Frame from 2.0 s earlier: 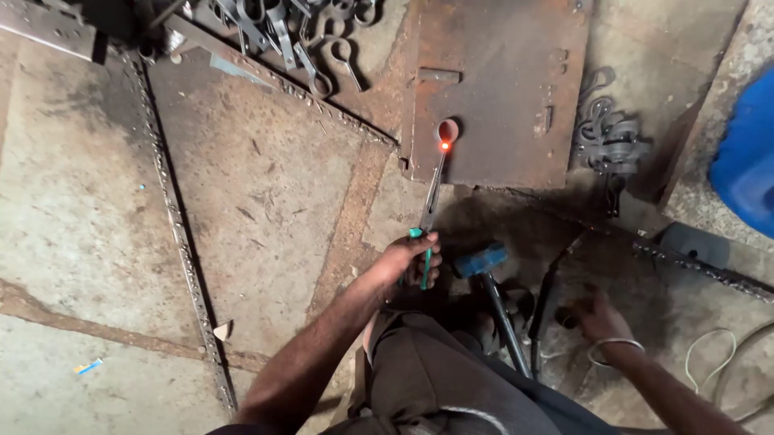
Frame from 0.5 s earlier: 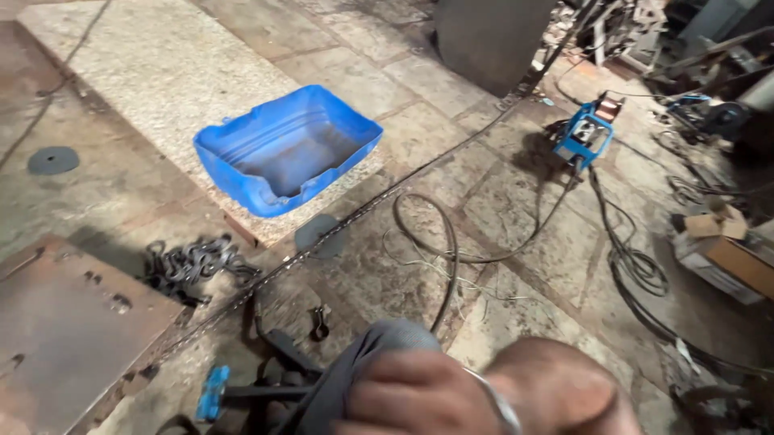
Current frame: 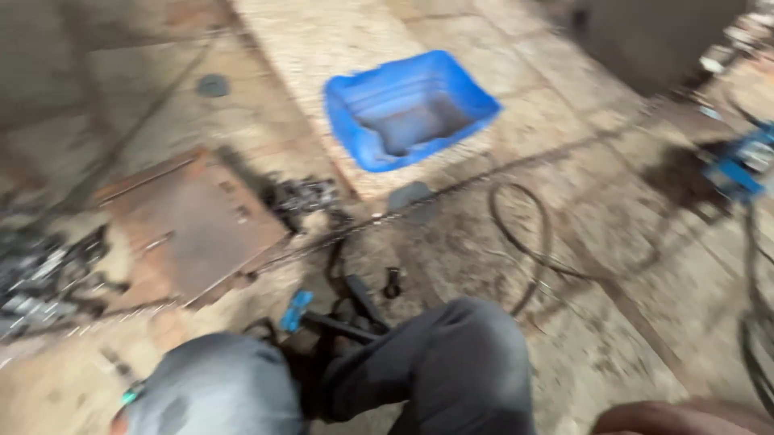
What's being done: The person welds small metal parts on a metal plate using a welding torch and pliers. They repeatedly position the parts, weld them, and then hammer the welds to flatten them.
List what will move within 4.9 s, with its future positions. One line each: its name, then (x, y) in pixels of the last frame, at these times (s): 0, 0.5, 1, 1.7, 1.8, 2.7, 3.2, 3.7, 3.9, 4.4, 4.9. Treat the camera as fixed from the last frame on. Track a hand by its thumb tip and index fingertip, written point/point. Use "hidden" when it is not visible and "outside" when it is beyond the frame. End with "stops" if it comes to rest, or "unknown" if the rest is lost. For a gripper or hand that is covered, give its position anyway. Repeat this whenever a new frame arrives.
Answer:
green-handled pliers: (126, 384) (112, 388) (243, 362) (269, 345) (268, 344) (276, 342) (273, 335) (274, 331) (272, 327) (272, 323) (266, 321)
blue-headed hammer: (312, 318) (312, 318) (312, 318) (312, 318) (312, 318) (312, 318) (312, 318) (312, 318) (312, 318) (312, 318) (333, 329)
looped steel clamp: hidden hidden hidden hidden (358, 235) (238, 261) (251, 270) (250, 267) (250, 268) (254, 267) (247, 268)
left hand: (173, 418)/(190, 410) (193, 406)/(203, 403) (248, 365)/(254, 366) (272, 357)/(277, 349) (273, 356)/(278, 348) (279, 363)/(285, 353) (277, 353)/(280, 346) (278, 354)/(279, 349) (276, 348)/(281, 340) (280, 327)/(291, 328) (273, 319)/(282, 331)
right hand: outside outside/(366, 401) (429, 327)/(429, 304) (360, 228)/(361, 218) (363, 235)/(368, 225) (252, 262)/(245, 253) (247, 286)/(263, 281) (246, 284)/(263, 281) (245, 284)/(263, 282) (250, 284)/(264, 283) (351, 351)/(362, 329)

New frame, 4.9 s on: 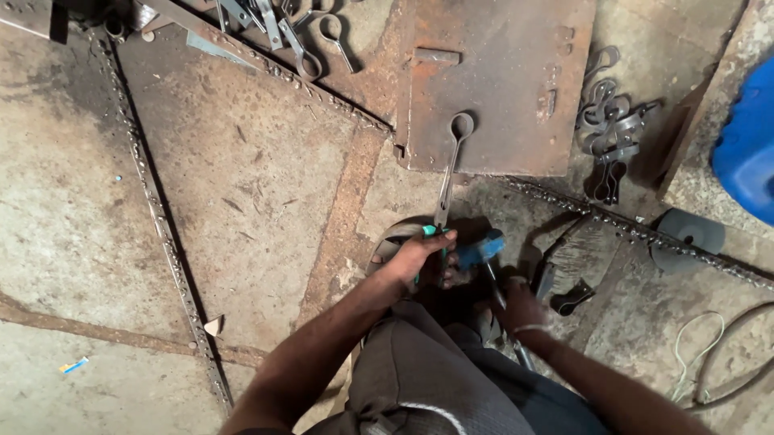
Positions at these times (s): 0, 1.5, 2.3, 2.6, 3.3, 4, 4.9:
blue-headed hammer: (489, 268) (577, 203) (572, 218) (512, 179) (523, 161) (492, 276) (492, 276)
welding torch: (544, 273) (544, 273) (544, 273) (544, 273) (544, 273) (551, 279) (518, 243)
looped steel clamp: (460, 134) (467, 143) (467, 143) (468, 148) (466, 149) stops
left hand: (451, 233)/(449, 248) (458, 240)/(452, 252) (454, 241)/(448, 255) (455, 241)/(447, 258) (460, 243)/(454, 259) (455, 243)/(451, 258) (454, 249)/(455, 266)
right hand: (483, 294)/(506, 277) (595, 207)/(595, 214) (563, 270)/(548, 280) (527, 208)/(528, 217) (519, 220)/(523, 233) (539, 290)/(567, 285) (552, 257)/(564, 274)

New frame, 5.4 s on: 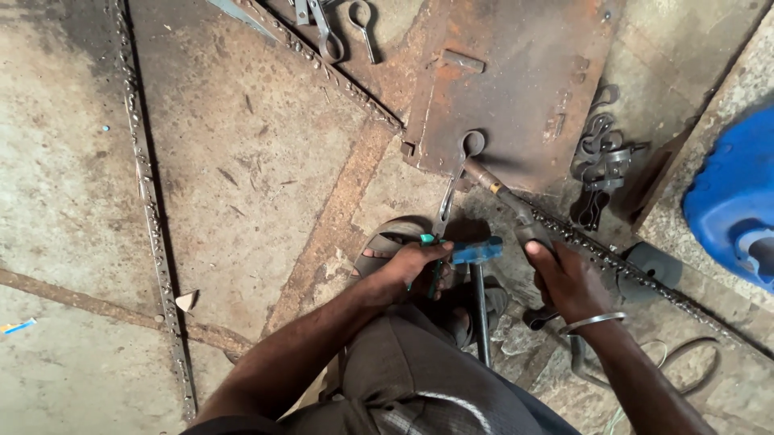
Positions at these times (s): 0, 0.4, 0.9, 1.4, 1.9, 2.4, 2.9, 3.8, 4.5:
green-handled pliers: (438, 232) (437, 234) (439, 233) (439, 234) (438, 232) (438, 231) (440, 228) (432, 193) (402, 216)
welding torch: (528, 225) (523, 224) (527, 223) (528, 223) (527, 222) (527, 221) (578, 238) (552, 258) (552, 258)
looped steel clamp: (470, 150) (466, 152) (469, 152) (468, 151) (466, 151) (466, 147) (472, 143) (395, 123) (395, 123)
left hand: (450, 243)/(447, 260) (450, 245)/(449, 261) (451, 245)/(449, 260) (449, 246)/(446, 262) (450, 245)/(446, 262) (448, 244)/(446, 259) (450, 241)/(450, 255) (437, 208)/(411, 203) (359, 162)/(340, 149)
right hand: (532, 244)/(538, 273) (530, 244)/(535, 268) (532, 243)/(540, 272) (531, 242)/(537, 270) (529, 243)/(536, 270) (529, 242)/(538, 268) (560, 255)/(557, 266) (446, 198)/(437, 198) (404, 228)/(411, 217)

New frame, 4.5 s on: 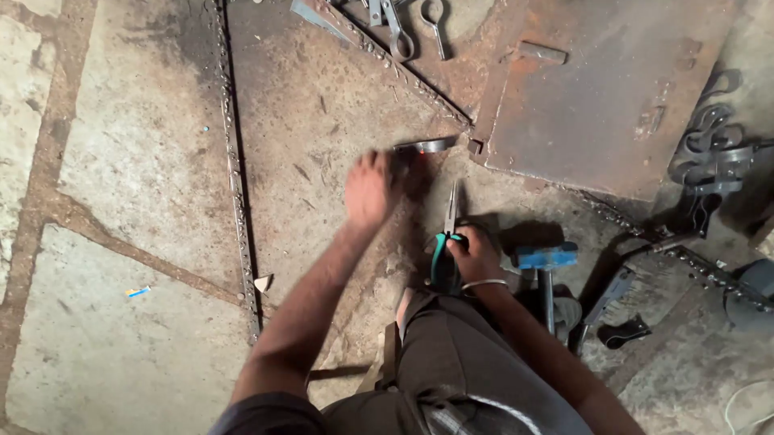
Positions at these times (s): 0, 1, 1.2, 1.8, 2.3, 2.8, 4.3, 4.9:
green-handled pliers: (449, 232) (459, 246) (463, 249) (503, 203) (502, 197) (515, 201) (479, 98) (476, 104)
blue-headed hammer: (547, 275) (547, 275) (547, 275) (547, 275) (547, 275) (547, 275) (552, 264) (610, 25)
looped steel clamp: (426, 146) (540, 125) (551, 123) (551, 123) (550, 122) (552, 119) (528, 39) (526, 42)
left hand: (408, 178)/(391, 165) (511, 162)/(500, 151) (484, 194)/(472, 181) (460, 226)/(459, 239) (455, 217)/(458, 229) (490, 221)/(497, 241) (449, 124)/(432, 123) (448, 126)/(429, 123)
right hand: (450, 244)/(457, 234) (444, 241)/(453, 228) (447, 242)/(457, 227) (476, 218)/(480, 211) (475, 213)/(479, 207) (497, 225)/(506, 210) (557, 317)/(567, 315) (569, 124)/(558, 147)

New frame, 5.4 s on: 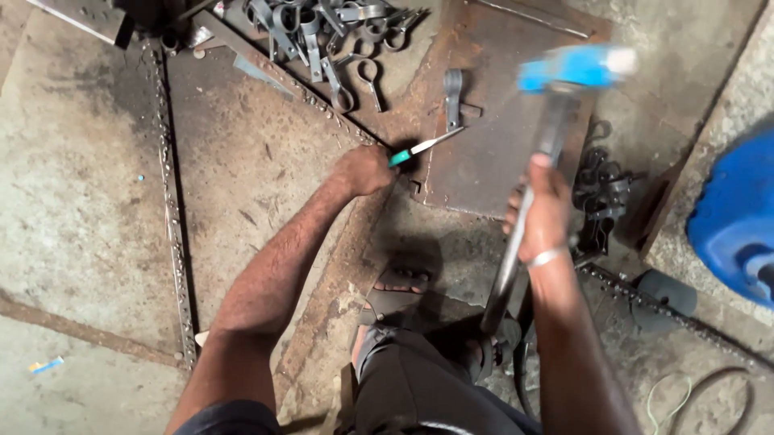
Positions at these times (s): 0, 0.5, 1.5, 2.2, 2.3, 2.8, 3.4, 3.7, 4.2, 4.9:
green-handled pliers: (412, 151) (417, 157) (376, 246) stops
blue-headed hammer: (564, 97) (551, 106) (479, 292) (485, 289) (489, 287) (474, 333) stops
welding torch: (585, 261) (585, 261) (585, 261) (585, 261) (585, 261) (567, 292) (547, 265) (525, 247) (510, 243) (501, 243)
looped steel clamp: (453, 94) (417, 69) (356, 67) (488, 142) (488, 162) (469, 192) stops
left hand: (395, 173)/(378, 171) (403, 176)/(391, 170) (370, 76)/(348, 80) (464, 171)/(478, 156) (458, 195)/(472, 184) (430, 271)/(421, 256) (535, 299)/(534, 298) (525, 271)/(535, 284) (518, 264)/(529, 281) (515, 263)/(528, 276)
right hand: (534, 164)/(520, 188) (529, 172)/(524, 195) (475, 338)/(488, 334) (472, 329)/(485, 322) (475, 330)/(486, 325) (527, 306)/(564, 300) (550, 312)/(557, 301) (534, 281)/(540, 298) (528, 276)/(535, 295) (527, 279)/(534, 287)

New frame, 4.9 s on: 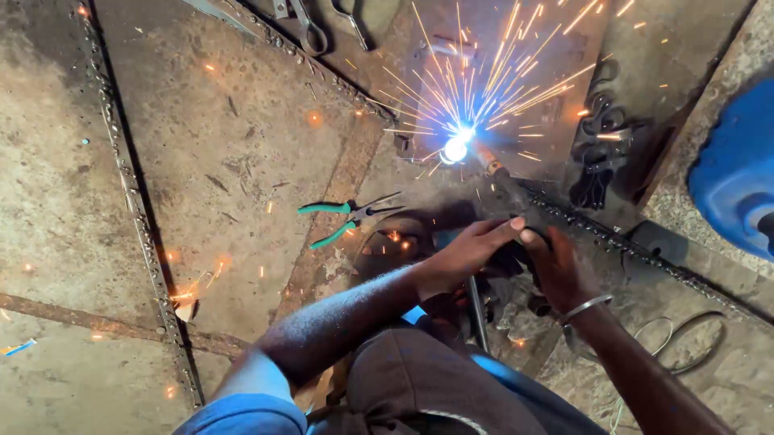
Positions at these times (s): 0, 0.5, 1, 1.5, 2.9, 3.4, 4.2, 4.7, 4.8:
green-handled pliers: (354, 215) (354, 215) (354, 215) (354, 215) (354, 215) (354, 215) (373, 205) (439, 220) (452, 220)
blue-headed hammer: (472, 290) (472, 290) (472, 290) (472, 290) (472, 290) (472, 290) (472, 290) (486, 248) (482, 250)
welding torch: (526, 214) (526, 213) (524, 214) (527, 216) (529, 215) (529, 214) (550, 252) (554, 261) (554, 261)
left hand: (518, 217)/(529, 229) (517, 217)/(532, 230) (516, 218)/(529, 228) (520, 222)/(534, 238) (518, 223)/(532, 241) (518, 222)/(531, 245) (347, 233)/(341, 203) (400, 243)/(399, 248) (423, 240)/(424, 246)
right hand: (529, 233)/(534, 239) (528, 232)/(535, 246) (530, 234)/(532, 235) (531, 238)/(531, 237) (529, 235)/(529, 248) (528, 235)/(527, 250) (529, 266)/(561, 248) (477, 270)/(483, 254) (468, 264)/(469, 255)

